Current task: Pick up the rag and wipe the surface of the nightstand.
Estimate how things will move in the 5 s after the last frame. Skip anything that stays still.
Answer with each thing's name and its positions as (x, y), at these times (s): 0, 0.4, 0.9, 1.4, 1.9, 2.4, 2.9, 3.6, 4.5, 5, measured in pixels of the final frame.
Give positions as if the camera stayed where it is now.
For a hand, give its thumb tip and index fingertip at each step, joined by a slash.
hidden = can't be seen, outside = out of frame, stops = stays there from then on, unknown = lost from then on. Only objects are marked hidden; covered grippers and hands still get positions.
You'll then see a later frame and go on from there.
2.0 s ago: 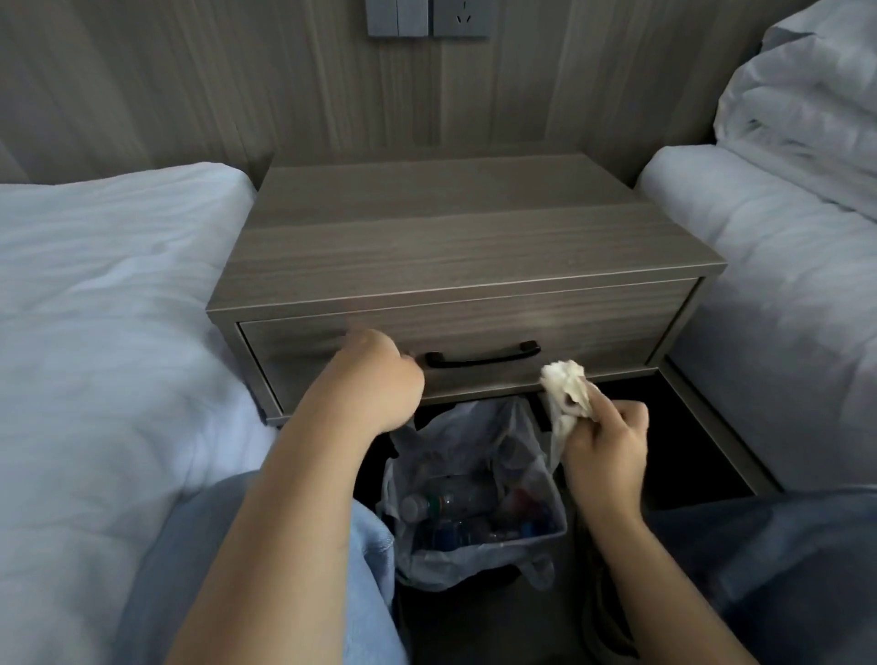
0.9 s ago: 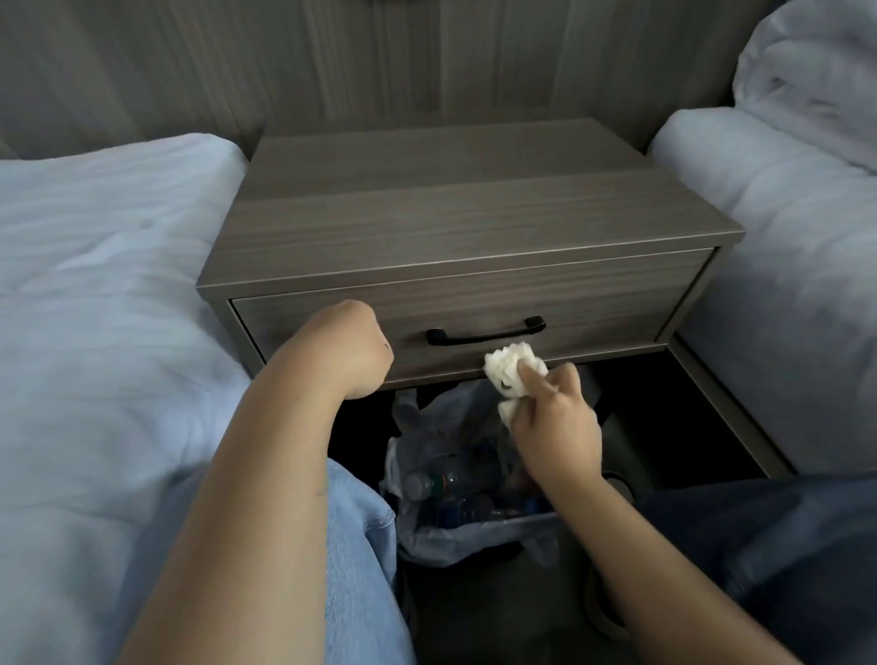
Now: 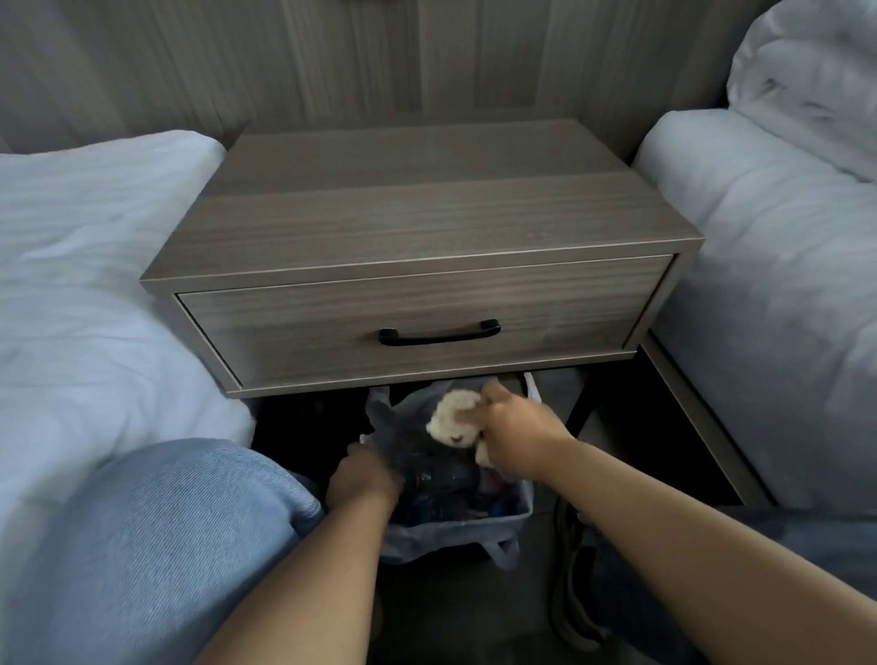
cream polka-dot rag: (458, 421) (486, 435) (501, 433) (491, 423) (468, 436) (458, 414) (499, 442) (455, 446) (448, 440) (482, 83)
trash bin with plastic liner: (449, 477) (476, 478) (483, 509) stops
left hand: (386, 471)/(357, 455) (410, 470)/(385, 459) (474, 370)/(497, 398) (456, 380)/(470, 391) (438, 403)/(459, 405) (427, 403)/(444, 406) (468, 396)/(452, 395) (437, 443)/(453, 440) (417, 383)/(433, 395) (378, 224)/(389, 181)
right hand: (482, 435)/(454, 404) (495, 425)/(477, 405) (490, 433)/(503, 397) (518, 397)/(526, 381) (495, 400)/(496, 353) (460, 472)/(469, 400) (514, 410)/(492, 396) (458, 440)/(459, 410) (488, 405)/(473, 398) (538, 159)/(565, 106)

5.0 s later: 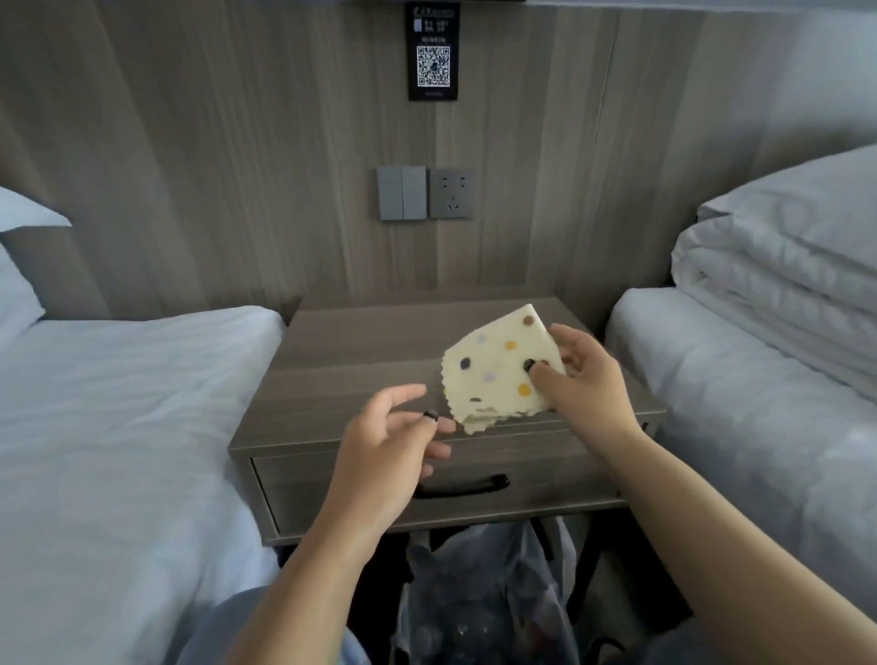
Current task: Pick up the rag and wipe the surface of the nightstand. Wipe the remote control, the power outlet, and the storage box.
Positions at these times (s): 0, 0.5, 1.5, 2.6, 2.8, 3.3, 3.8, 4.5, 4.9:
cream polka-dot rag: (499, 370) (497, 337) hidden (523, 368) (523, 368) (523, 368) (523, 368) (530, 355) (516, 368)
black hotel storage box: hidden outside outside (342, 95) (328, 218) (320, 362) (338, 354) (370, 307) (364, 314)
left hand: (422, 420)/(430, 389) (436, 335)/(444, 311) (378, 11)/outside (249, 174)/(219, 49) (226, 323)/(211, 206) (263, 463)/(246, 362) (327, 425)/(314, 358) (385, 343)/(378, 288) (474, 399)/(447, 352)
right hand: (532, 365)/(548, 326) (486, 361)/(487, 358) (480, 100)/outside (433, 214)/(432, 51) (429, 329)/(412, 183) (445, 446)/(410, 325) (447, 405)/(436, 328) (512, 378)/(525, 339) (504, 354)/(504, 361)

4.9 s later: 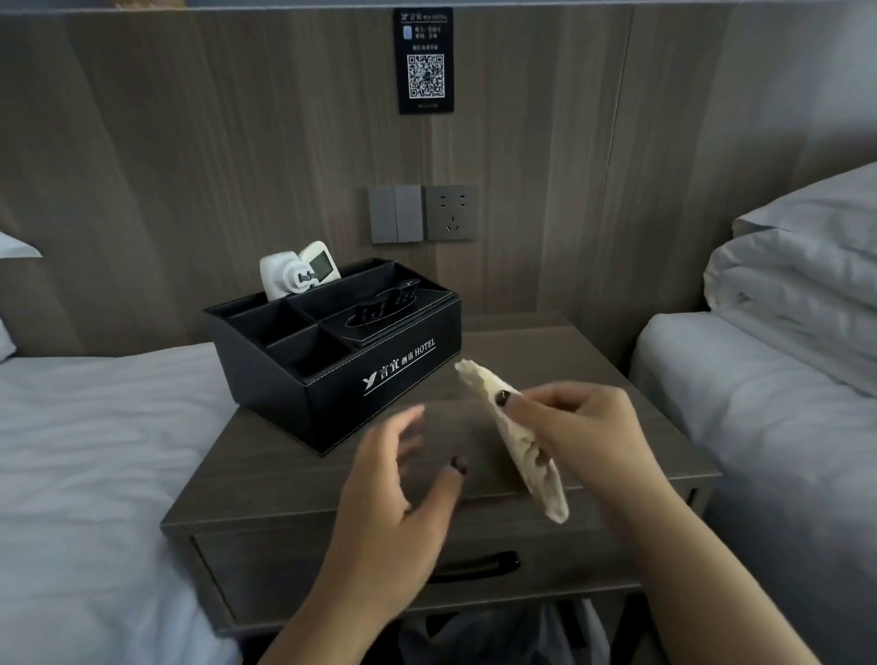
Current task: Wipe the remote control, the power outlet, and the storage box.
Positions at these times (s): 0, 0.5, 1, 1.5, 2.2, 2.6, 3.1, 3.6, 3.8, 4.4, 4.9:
cream polka-dot rag: (518, 436) (380, 467) (464, 491) (473, 572) (484, 565) (457, 521) (537, 434) (512, 421) (502, 439) (418, 498) (373, 522)
slim black VIDAA remote: (367, 314) (367, 314) (367, 314) (367, 314) (367, 314) (367, 314) (379, 302) (344, 294) (404, 412) (382, 450) (347, 436)
left hand: (467, 464)/(433, 400) (400, 425)/(442, 432) (419, 442)/(415, 411) (443, 452)/(463, 442) (460, 448)/(440, 456) (423, 384)/(415, 394) (387, 312)/(370, 306) (306, 268)/(310, 269) (327, 389)/(353, 392) (373, 416)/(396, 410) (337, 403)/(370, 404)
right hand: (507, 401)/(507, 411) (408, 496)/(436, 417) (562, 359)/(539, 379) (523, 413)/(494, 420) (509, 511)/(529, 431) (436, 487)/(425, 461) (518, 429)/(511, 398) (510, 406)/(499, 384) (500, 407)/(481, 397) (446, 505)/(432, 440) (413, 500)/(411, 448)

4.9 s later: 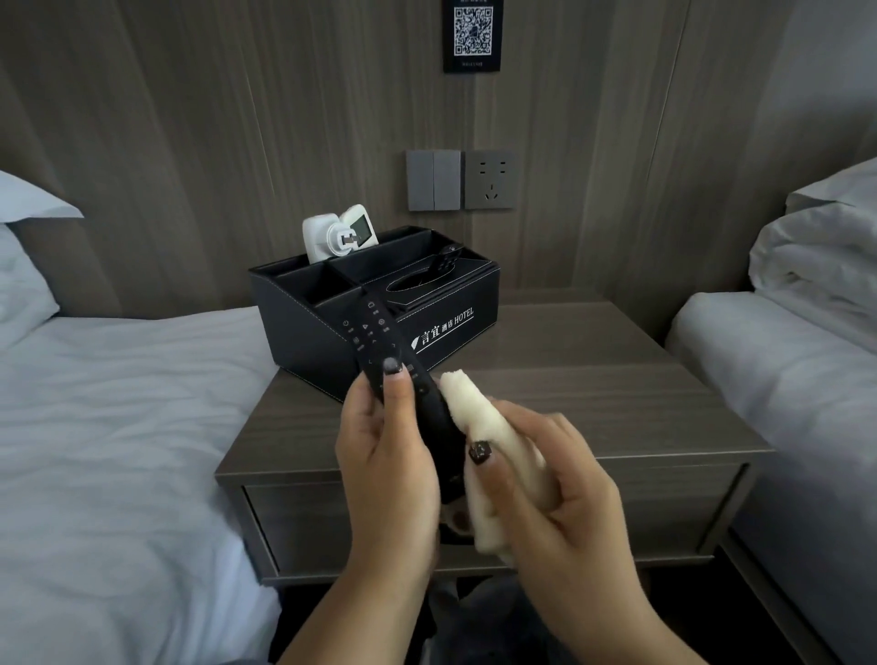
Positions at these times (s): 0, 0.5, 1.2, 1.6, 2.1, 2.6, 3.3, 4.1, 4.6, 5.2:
cream polka-dot rag: (491, 452) (451, 494) (463, 485) (563, 401) (608, 408) (637, 436) (640, 412) (602, 406) (616, 409) (485, 515)
slim black VIDAA remote: (407, 391) (444, 381) (461, 391) (525, 472) (555, 482) (587, 463) (549, 447) (542, 436) (554, 458) (472, 423)
left hand: (396, 359)/(426, 362) (427, 372)/(489, 427) (471, 386)/(485, 409) (523, 421)/(565, 472) (561, 435)/(599, 490) (595, 482)/(630, 430) (536, 429)/(574, 486) (561, 451)/(568, 425) (556, 439)/(589, 400) (423, 391)/(488, 372)
right hand: (479, 454)/(474, 404) (460, 476)/(446, 409) (463, 459)/(453, 404) (570, 363)/(562, 333) (621, 366)/(595, 371) (637, 364)/(647, 458) (657, 359)/(623, 370) (597, 375)/(586, 354) (609, 378)/(599, 363) (477, 490)/(464, 455)

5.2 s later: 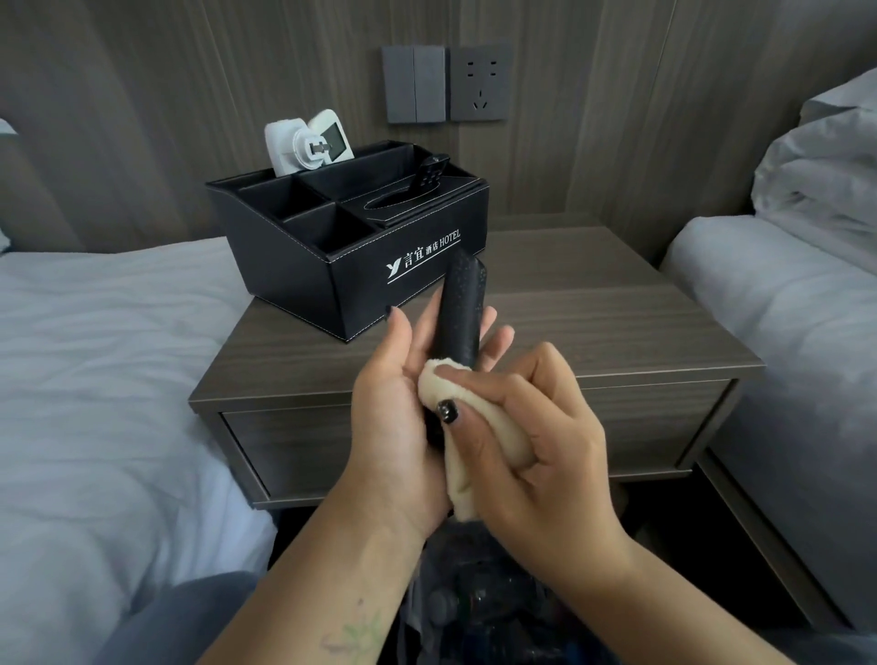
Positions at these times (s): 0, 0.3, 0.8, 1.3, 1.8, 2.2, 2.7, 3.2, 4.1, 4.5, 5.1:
cream polka-dot rag: (469, 425) (522, 380) (534, 344) (666, 284) (607, 308) (603, 311) (581, 328) (552, 364) (557, 365) (506, 405) (500, 482)
slim black VIDAA remote: (456, 340) (500, 324) (522, 341) (560, 374) (543, 371) (538, 378) (518, 386) (505, 370) (503, 377) (483, 356) (453, 293)
left hand: (403, 305)/(473, 285) (481, 319)/(529, 290) (509, 331)/(562, 306) (574, 380)/(591, 306) (547, 340)/(585, 377) (546, 328)/(579, 387) (515, 333)/(575, 370) (487, 313)/(554, 337) (493, 315)/(553, 340) (466, 308)/(540, 347) (481, 304)/(441, 249)
right hand: (461, 401)/(447, 366) (510, 337)/(502, 310) (529, 310)/(516, 287) (674, 238)/(660, 230) (600, 267)/(595, 252) (598, 271)/(595, 266) (574, 303)/(571, 300) (536, 340)/(529, 323) (545, 328)/(542, 325) (488, 368)/(480, 352) (485, 404)/(455, 423)

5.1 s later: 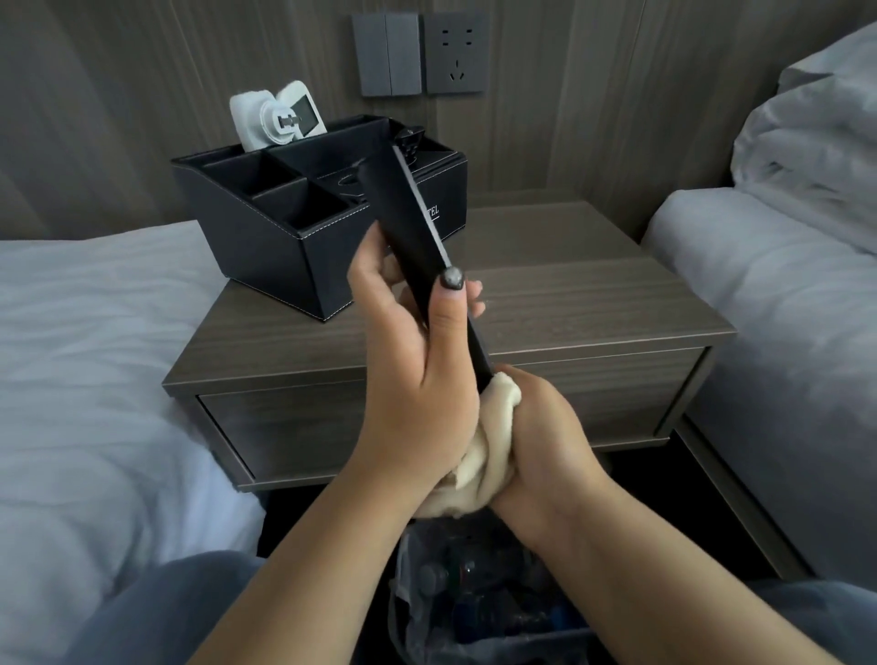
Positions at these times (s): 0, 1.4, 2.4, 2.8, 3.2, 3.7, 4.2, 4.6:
cream polka-dot rag: (477, 452) (673, 352) (529, 269) (475, 308) (469, 364) (460, 440) (524, 346) (417, 467)
slim black VIDAA remote: (422, 263) (541, 300) (482, 258) (486, 245) stops
black many-button remote: (408, 143) (408, 143) (408, 143) (408, 143) (408, 143) (401, 121) (360, 185) (407, 348)
left hand: (450, 274)/(410, 219) (526, 244)/(553, 257) (508, 212)/(466, 206) (415, 158)/(430, 143) (339, 115)/(355, 100) (399, 131)/(388, 146) (256, 79)/(317, 100) (378, 297)/(424, 310)
right hand: (461, 376)/(433, 397) (673, 277)/(659, 313) (548, 269)/(535, 244) (514, 314)/(470, 313) unknown

